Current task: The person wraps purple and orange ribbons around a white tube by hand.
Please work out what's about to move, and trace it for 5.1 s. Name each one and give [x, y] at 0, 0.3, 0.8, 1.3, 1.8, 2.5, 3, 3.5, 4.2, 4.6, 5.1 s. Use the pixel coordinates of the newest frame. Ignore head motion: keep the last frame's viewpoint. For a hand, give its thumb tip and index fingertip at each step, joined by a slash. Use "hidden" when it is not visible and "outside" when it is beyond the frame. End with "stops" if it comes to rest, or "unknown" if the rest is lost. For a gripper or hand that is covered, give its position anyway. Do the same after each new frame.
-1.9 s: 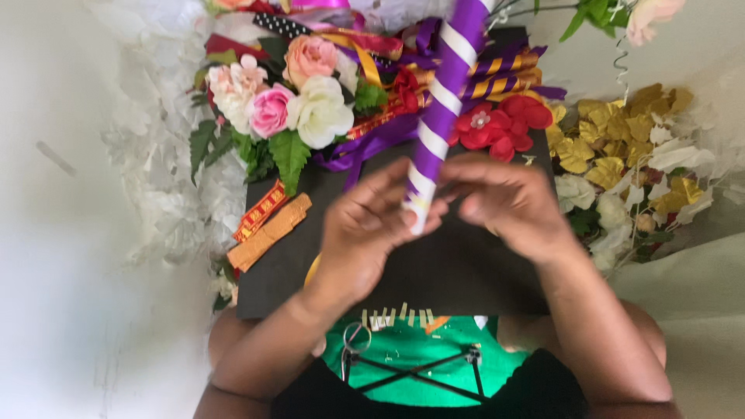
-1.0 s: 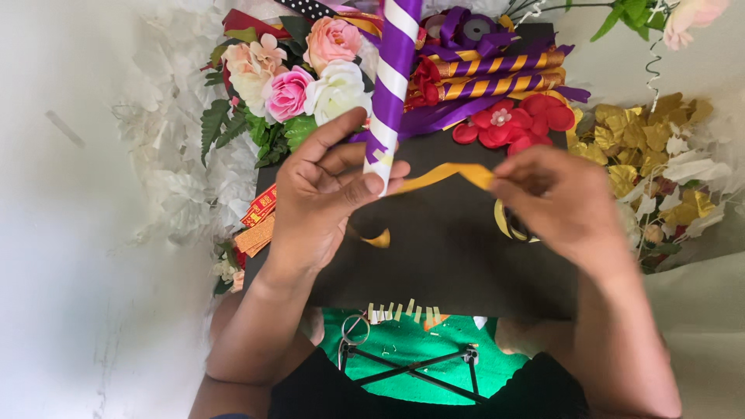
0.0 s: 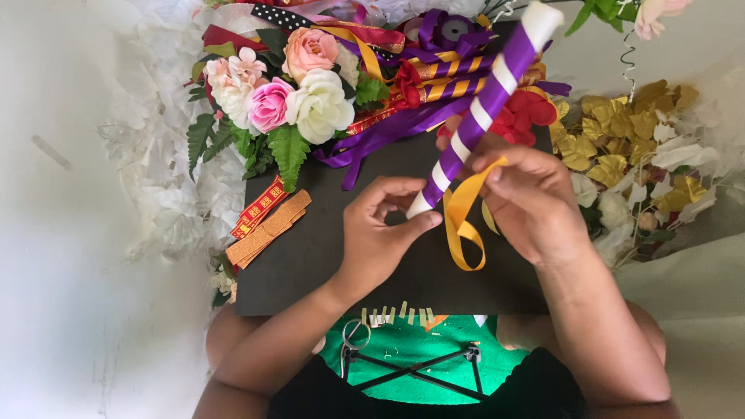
white tube with purple spiral ribbon: [477, 121] [478, 144] [394, 198] [394, 193] [401, 188] [396, 203] [388, 207] [376, 208] [374, 206] stops
orange ribbon strip: [460, 215] [476, 214] [445, 252] [467, 213] [460, 212] [442, 202] [447, 205] [444, 207] [438, 207] [436, 209] [430, 213]
left hand: [445, 215]/[422, 181] [407, 191]/[400, 168] [391, 181]/[400, 143] [421, 180]/[393, 151] [414, 176]/[397, 151] [409, 172]/[407, 128] [398, 164]/[404, 141] [382, 153]/[387, 143] [371, 151]/[380, 142] [360, 149]/[380, 142] [365, 146]/[379, 139]
right hand: [490, 180]/[481, 167] [489, 176]/[479, 171] [428, 229]/[418, 224] [447, 177]/[459, 141] [441, 180]/[457, 167] [430, 182]/[435, 162] [464, 163]/[477, 160] [449, 171]/[462, 149] [436, 178]/[442, 161] [431, 180]/[438, 165] [425, 187]/[427, 177]

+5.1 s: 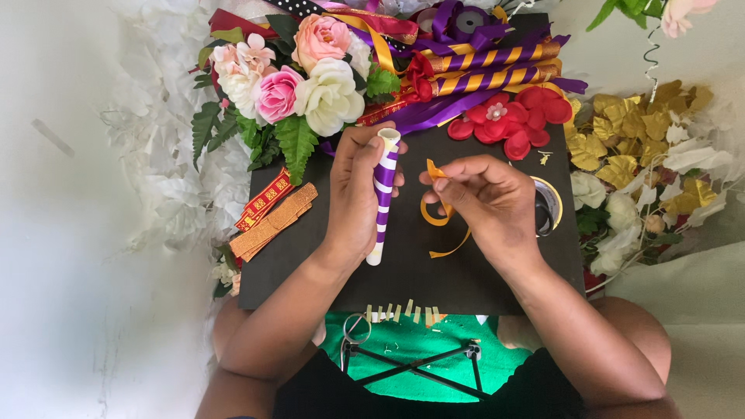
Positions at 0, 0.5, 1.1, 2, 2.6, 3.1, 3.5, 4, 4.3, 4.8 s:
white tube with purple spiral ribbon: [382, 199] [403, 201] [411, 204] [381, 187] [386, 189] [400, 198] [406, 189] [401, 185] [404, 191] [406, 197]
orange ribbon strip: [441, 211] [443, 208] [442, 210] [433, 174] [436, 173] [435, 179] [440, 177] [438, 177] [433, 173] [441, 251]
small piece of masking tape: [435, 314] [435, 314] [435, 314] [430, 315] [470, 241] [454, 176] [469, 167] [446, 180] [432, 172] hidden
left hand: [378, 140]/[391, 132] [416, 190]/[419, 130] [428, 170]/[431, 135] [389, 144]/[393, 116] [397, 148]/[399, 114] [421, 164]/[420, 127] [425, 169]/[424, 131] [424, 169]/[421, 132] [426, 172]/[423, 132] [427, 178]/[425, 142]
right hand: [436, 183]/[439, 174] [438, 181]/[441, 169] [436, 174]/[448, 169] [443, 326]/[437, 311] [478, 250]/[478, 243] [457, 191]/[464, 178] [466, 176]/[482, 153] [450, 186]/[454, 177] [434, 179]/[432, 173] [433, 178]/[431, 177]

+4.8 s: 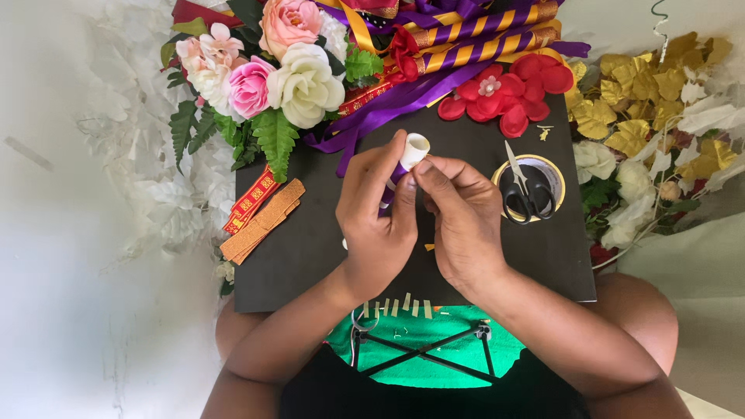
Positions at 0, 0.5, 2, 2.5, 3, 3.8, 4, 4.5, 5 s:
white tube with purple spiral ribbon: [388, 191] [382, 198] [390, 215] [392, 213] stops
orange ribbon strip: [428, 247] [433, 162] [413, 198] [424, 209] [425, 214] [424, 209] [426, 210] [422, 207] [418, 210]
left hand: [408, 170]/[399, 131] [404, 177]/[396, 142] [392, 171]/[404, 139] [407, 178]/[407, 135] [418, 183]/[410, 128] [411, 177]/[415, 147] [406, 177]/[412, 147] [396, 167]/[410, 145] [401, 174]/[416, 150]
right hand: [417, 167]/[416, 166] [403, 173]/[405, 175] [414, 190]/[426, 144] [415, 183]/[435, 138] [415, 177]/[436, 134] [415, 180]/[429, 139] [417, 185]/[429, 148] stops

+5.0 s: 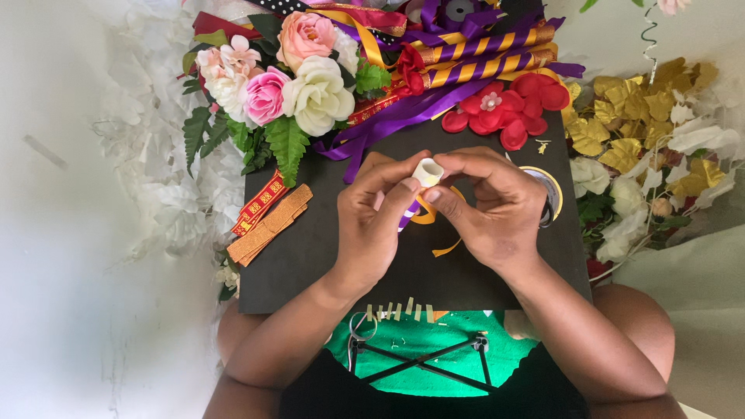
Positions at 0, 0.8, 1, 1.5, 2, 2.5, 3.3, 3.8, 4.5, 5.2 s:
white tube with purple spiral ribbon: [406, 214] [401, 218] [403, 217] [402, 213] [408, 212] [405, 209] [410, 197] [415, 187] [416, 180] [415, 178]
orange ribbon strip: [426, 213] [425, 213] [425, 213] [423, 212] [431, 198] [432, 192] [441, 197] [448, 202] [451, 200] [446, 186]
left hand: [412, 178]/[425, 156] [406, 181]/[421, 165] [410, 182]/[423, 164] [409, 177]/[425, 157] [427, 187]/[426, 143] [424, 194]/[424, 136] [436, 194]/[427, 135] [435, 180]/[422, 129] [433, 181]/[422, 139] [431, 179]/[423, 141]
right hand: [425, 189]/[440, 159] [425, 194]/[434, 166] [424, 196]/[437, 166] [422, 191]/[437, 162] [424, 203]/[437, 146] [421, 185]/[433, 173] [422, 172]/[436, 169] [425, 168]/[432, 166] stops

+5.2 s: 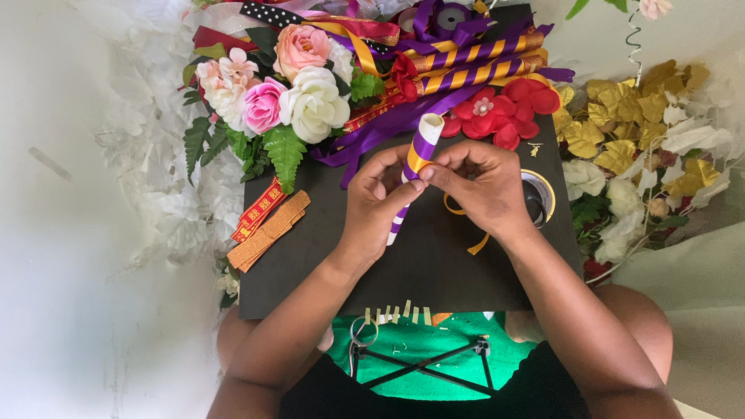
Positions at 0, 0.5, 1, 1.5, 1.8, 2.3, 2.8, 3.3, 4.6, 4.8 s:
white tube with purple spiral ribbon: [410, 183] [413, 185] [417, 186] [413, 185] [418, 180] [421, 173] [422, 166] [422, 163] stops
orange ribbon strip: [440, 190] [421, 165] [423, 169] [421, 166] [422, 166] [422, 161] [423, 157] [423, 156] [423, 148] [423, 148]
left hand: [425, 184]/[417, 147] [426, 195]/[416, 153] [428, 201]/[420, 160] [421, 192]/[406, 139] [422, 188]/[414, 140] [423, 191]/[420, 149] stops
right hand: [423, 169]/[430, 169] [428, 170]/[438, 163] [433, 169]/[443, 165] [432, 171]/[439, 166] [425, 169]/[431, 165] [430, 167]/[438, 161] [433, 164]/[439, 160] [438, 160]/[442, 162] [429, 170]/[438, 164] [436, 170]/[440, 167]

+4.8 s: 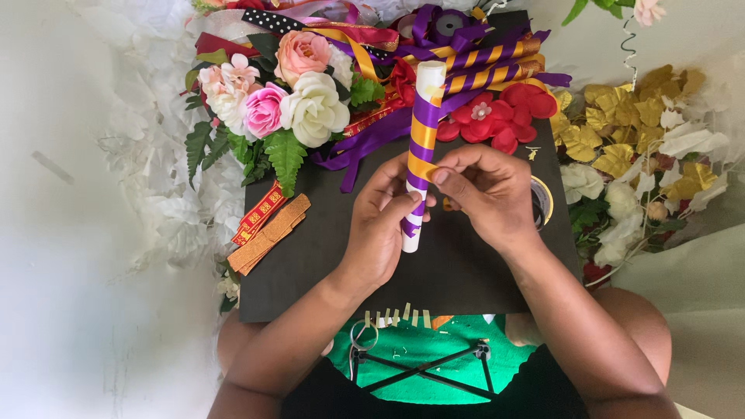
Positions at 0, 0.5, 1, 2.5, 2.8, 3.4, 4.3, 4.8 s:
white tube with purple spiral ribbon: [420, 161] [424, 161] [426, 157] [416, 141] [419, 138] [416, 135] [415, 125] [406, 120]
orange ribbon strip: [421, 151] [425, 154] [427, 150] [416, 141] [419, 139] [416, 140] [415, 125] [406, 120]

